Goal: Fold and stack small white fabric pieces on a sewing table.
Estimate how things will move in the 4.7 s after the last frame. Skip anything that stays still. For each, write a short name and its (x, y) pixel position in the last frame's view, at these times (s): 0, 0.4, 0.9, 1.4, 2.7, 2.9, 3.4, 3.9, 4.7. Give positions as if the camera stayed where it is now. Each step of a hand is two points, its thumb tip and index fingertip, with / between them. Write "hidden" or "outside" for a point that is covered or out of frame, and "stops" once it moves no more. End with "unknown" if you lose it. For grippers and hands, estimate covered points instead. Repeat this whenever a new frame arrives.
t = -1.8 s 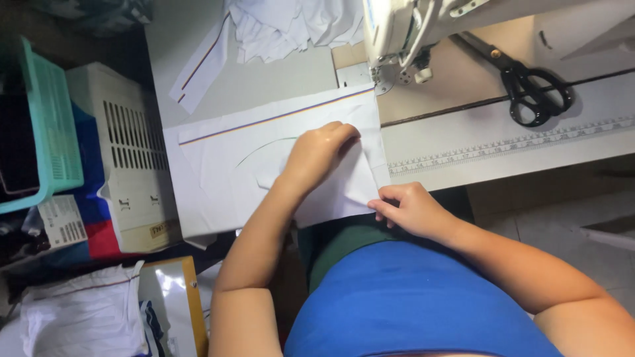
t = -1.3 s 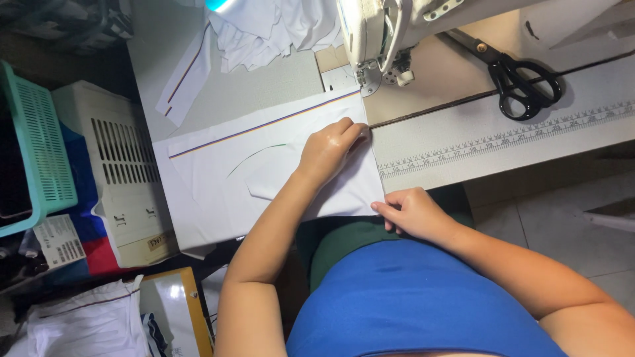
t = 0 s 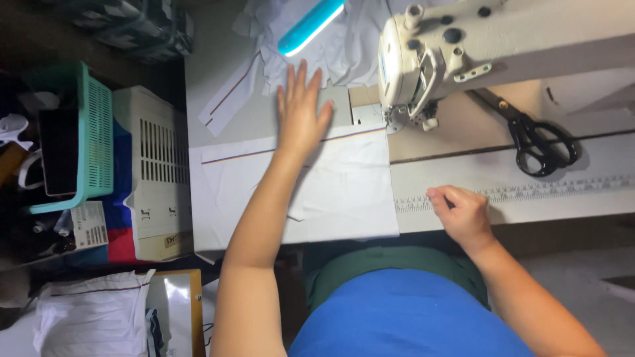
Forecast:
large white fabric panel with stripe: (298, 186) (298, 186) (298, 186) (298, 186) (280, 189) (278, 178) (278, 174) (278, 175) (267, 177)
small white fabric piece: (335, 193) (335, 193) (335, 193) (335, 193) (331, 209) (325, 195) (313, 183) (310, 182) (263, 187)
small white fabric piece: hidden (308, 39) (302, 94) (348, 236) (382, 263) (384, 264) (375, 247) (373, 250) (324, 207)
left hand: (329, 105)/(320, 72) (320, 24)/(312, 4) (281, 63)/(282, 61) (338, 233)/(346, 227) (352, 164)/(343, 132) (347, 144)/(336, 113) (235, 188)/(214, 172) (236, 193)/(209, 173) (272, 217)/(286, 197)
right hand: (431, 193)/(432, 196) (431, 197)/(434, 201) (433, 194)/(428, 195) (365, 214)/(360, 210) (405, 269)/(398, 266) (407, 272)/(398, 271) (383, 244)/(384, 243) (380, 245)/(382, 243) (366, 180)/(357, 172)

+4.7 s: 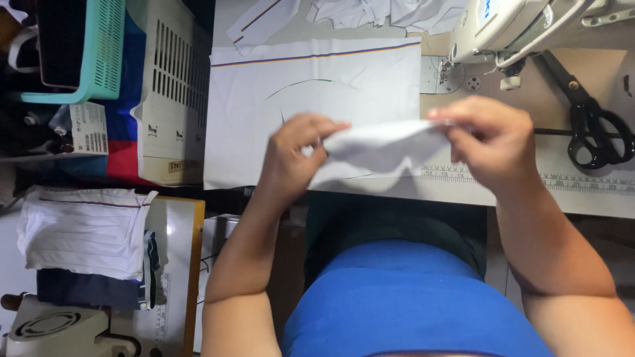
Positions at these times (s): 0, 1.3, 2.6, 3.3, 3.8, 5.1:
small white fabric piece: (385, 147) (370, 131) (359, 133) (347, 141) (369, 92) (372, 126)
left hand: (319, 150)/(347, 126) (327, 162)/(337, 151) (360, 140)/(364, 152) (315, 133)/(323, 127) (312, 114)/(298, 91) (332, 157)/(328, 143)
right hand: (439, 126)/(433, 114) (413, 157)/(404, 157) (342, 88)/(335, 75) (392, 162)/(389, 165) (421, 123)/(413, 120) (423, 168)/(413, 166)

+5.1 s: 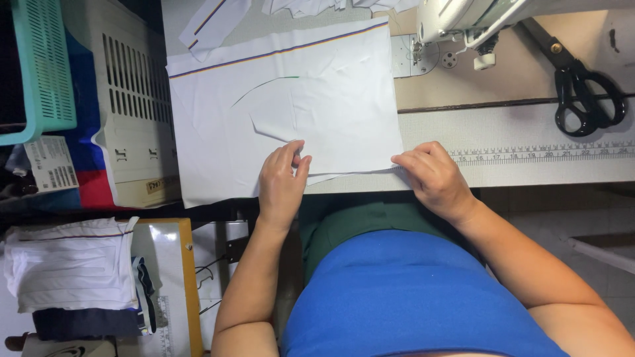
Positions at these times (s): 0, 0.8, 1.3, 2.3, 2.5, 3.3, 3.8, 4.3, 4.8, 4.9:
small white fabric piece: (345, 121) (348, 121) (357, 122) (368, 121) stops
left hand: (309, 159)/(302, 145) (310, 160)/(304, 146) (346, 120)/(341, 103) (374, 57)/(375, 55) stops

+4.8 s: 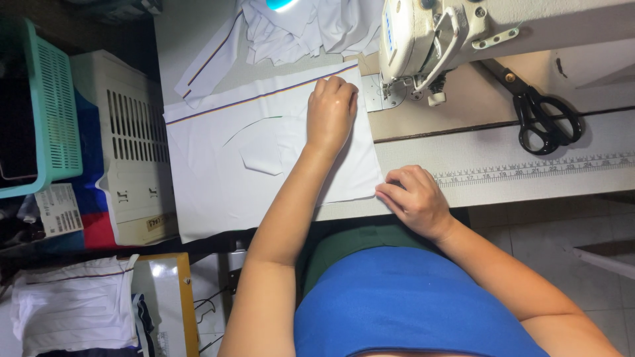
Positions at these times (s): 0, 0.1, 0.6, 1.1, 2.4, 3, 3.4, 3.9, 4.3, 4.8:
small white fabric piece: (345, 155) (345, 154) (345, 152) (343, 153) (320, 165) (320, 165) (320, 165) (320, 165) hidden hidden
small white fabric piece: hidden hidden hidden hidden outside (299, 91) (298, 228) (264, 195) (265, 179) (265, 176)
left hand: (352, 96)/(353, 95) (351, 96)/(351, 92) (350, 91)/(350, 90) (349, 91)/(349, 88) outside (310, 77)/(307, 69) (305, 213)/(302, 200) (270, 216)/(272, 212) (261, 208)/(240, 185) (247, 172)/(239, 173)
right hand: (379, 190)/(380, 188) (378, 190)/(381, 188) (378, 189)/(381, 186) (378, 189)/(381, 187) (385, 196)/(383, 187) (368, 183)/(372, 154) (342, 180)/(334, 177) (276, 133)/(274, 129) (251, 128)/(251, 118) (256, 127)/(260, 121)

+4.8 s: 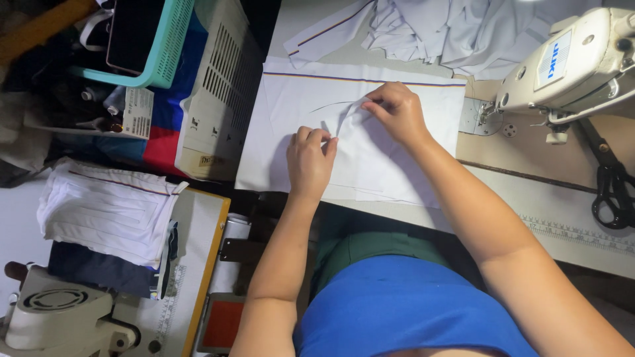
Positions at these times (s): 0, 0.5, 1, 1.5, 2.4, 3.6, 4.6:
small white fabric piece: (367, 149) (367, 150) (368, 152) (365, 156) (387, 155) stops
small white fabric piece: hidden hidden hidden hidden hidden (399, 90) (368, 161)
left hand: (334, 142)/(327, 140) (327, 140)/(322, 134) (337, 177)/(333, 177) (335, 189)/(331, 190) (376, 129)/(373, 119) (408, 59)/(407, 53) (360, 176)/(327, 128)
right hand: (361, 104)/(367, 100) (363, 102)/(368, 100) (357, 102)/(356, 98) (344, 110)/(346, 106) (433, 141)/(433, 131) (421, 138)/(452, 86) (383, 154)/(381, 115)

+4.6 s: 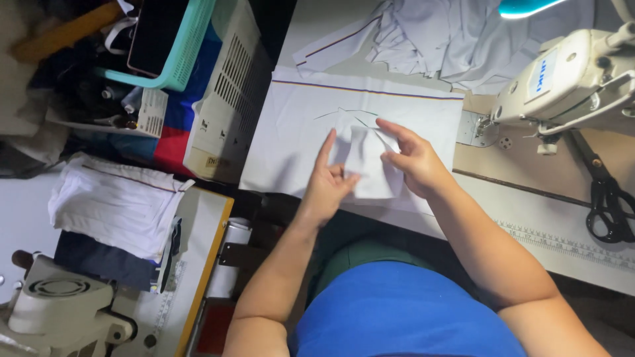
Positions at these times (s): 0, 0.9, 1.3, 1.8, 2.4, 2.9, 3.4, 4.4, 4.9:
small white fabric piece: (369, 164) (306, 145) (299, 146) (295, 148) (297, 149) (335, 153) stops
small white fabric piece: hidden hidden hidden hidden hidden hidden (421, 23) (392, 145) (418, 173)
left hand: (361, 177)/(331, 132) (294, 170)/(291, 149) (290, 175)/(286, 156) (286, 185)/(282, 164) (285, 189)/(279, 166) (332, 137)/(326, 105) (427, 48)/(425, 34) (394, 115)/(403, 121) (412, 183)/(404, 180)
right hand: (384, 158)/(382, 121) (326, 157)/(329, 120) (325, 175)/(317, 150) (330, 189)/(315, 168) (329, 196)/(312, 170) (372, 196)/(370, 173) (436, 188)/(436, 180) (406, 137)/(406, 134) (396, 198)/(408, 192)

